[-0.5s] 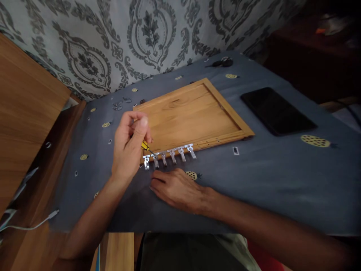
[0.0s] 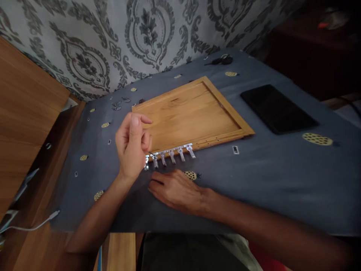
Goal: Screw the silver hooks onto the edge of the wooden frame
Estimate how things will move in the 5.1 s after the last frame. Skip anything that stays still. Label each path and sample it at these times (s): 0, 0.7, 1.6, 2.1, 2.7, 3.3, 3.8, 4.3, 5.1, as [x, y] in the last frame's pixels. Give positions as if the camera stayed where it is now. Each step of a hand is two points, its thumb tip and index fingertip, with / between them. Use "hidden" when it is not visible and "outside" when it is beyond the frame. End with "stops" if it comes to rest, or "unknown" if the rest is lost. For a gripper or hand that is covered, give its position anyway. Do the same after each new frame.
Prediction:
yellow and black screwdriver: [149, 153] hidden [138, 149] hidden hidden hidden [159, 147] [156, 146] [153, 144]
left hand: [138, 113]/[150, 127] [149, 114]/[154, 129] [130, 111]/[139, 125] [147, 115]/[153, 126] [155, 118]/[154, 120] [169, 115]/[169, 117] [153, 103]/[160, 117] [165, 104]/[166, 117] [146, 98]/[153, 115]

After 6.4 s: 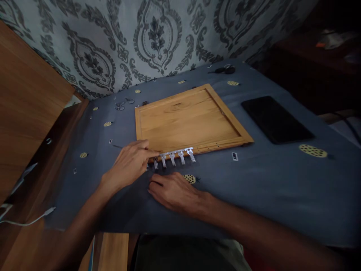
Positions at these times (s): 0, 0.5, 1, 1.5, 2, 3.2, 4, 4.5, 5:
yellow and black screwdriver: [120, 148] [122, 149] [132, 149] [149, 148] [153, 151] [158, 148] [161, 145] [154, 142] [153, 141]
left hand: [144, 154]/[159, 158] [147, 155]/[161, 157] [150, 149]/[163, 147] [152, 120]/[155, 119] [153, 124]/[159, 123] [163, 131]/[167, 138] [176, 137]/[153, 142] [157, 148]/[148, 147] [154, 146]/[144, 149]

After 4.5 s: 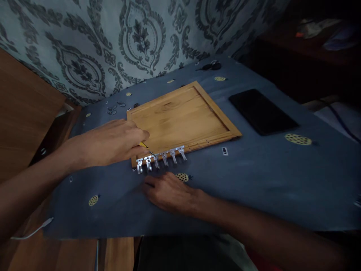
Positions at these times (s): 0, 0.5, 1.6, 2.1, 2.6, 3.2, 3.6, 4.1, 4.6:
yellow and black screwdriver: [143, 145] [141, 143] [132, 130] [142, 141] [117, 171] [95, 196] [107, 191] stops
left hand: [146, 150]/[137, 149] [143, 149]/[133, 152] [135, 134]/[128, 135] [142, 143]/[141, 145] [115, 180]/[118, 171] [97, 195]/[100, 192] [107, 194]/[108, 188] [125, 182]/[123, 172] [176, 164]/[169, 153]
right hand: [150, 190]/[148, 193] [150, 191]/[149, 192] [150, 192]/[148, 193] [150, 192]/[150, 194] [148, 194]/[150, 194] [145, 199]/[152, 196] [171, 181]/[172, 184] [176, 170]/[178, 177] [185, 164]/[182, 169]

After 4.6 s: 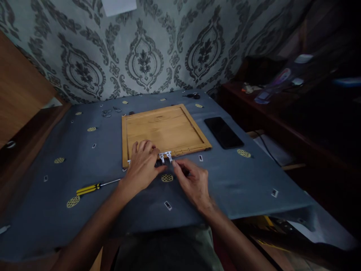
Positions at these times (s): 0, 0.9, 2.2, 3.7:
yellow and black screwdriver: [98, 187] [98, 187] [98, 187] [89, 167]
left hand: [165, 165]/[159, 155] [165, 165]/[160, 157] [120, 160]/[122, 157] [91, 168]/[95, 165]
right hand: [174, 162]/[171, 167] [175, 162]/[171, 168] [174, 161]/[172, 166] [160, 190]/[164, 197]

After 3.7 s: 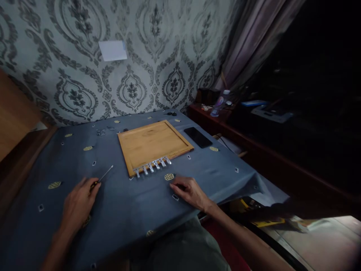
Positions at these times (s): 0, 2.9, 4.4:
yellow and black screwdriver: [98, 181] [163, 138] [163, 138]
left hand: [99, 183]/[99, 182] [111, 130]/[109, 130] [168, 149]/[170, 154]
right hand: [170, 185]/[173, 192] [187, 161]/[185, 166] [181, 154]/[180, 155]

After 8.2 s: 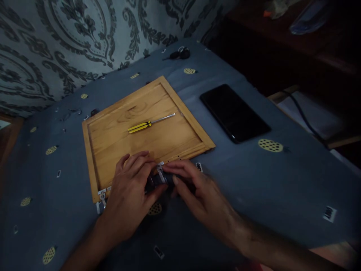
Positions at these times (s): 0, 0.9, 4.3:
right hand: [174, 178]/[164, 167] [174, 176]/[165, 164] [57, 138]/[58, 131]

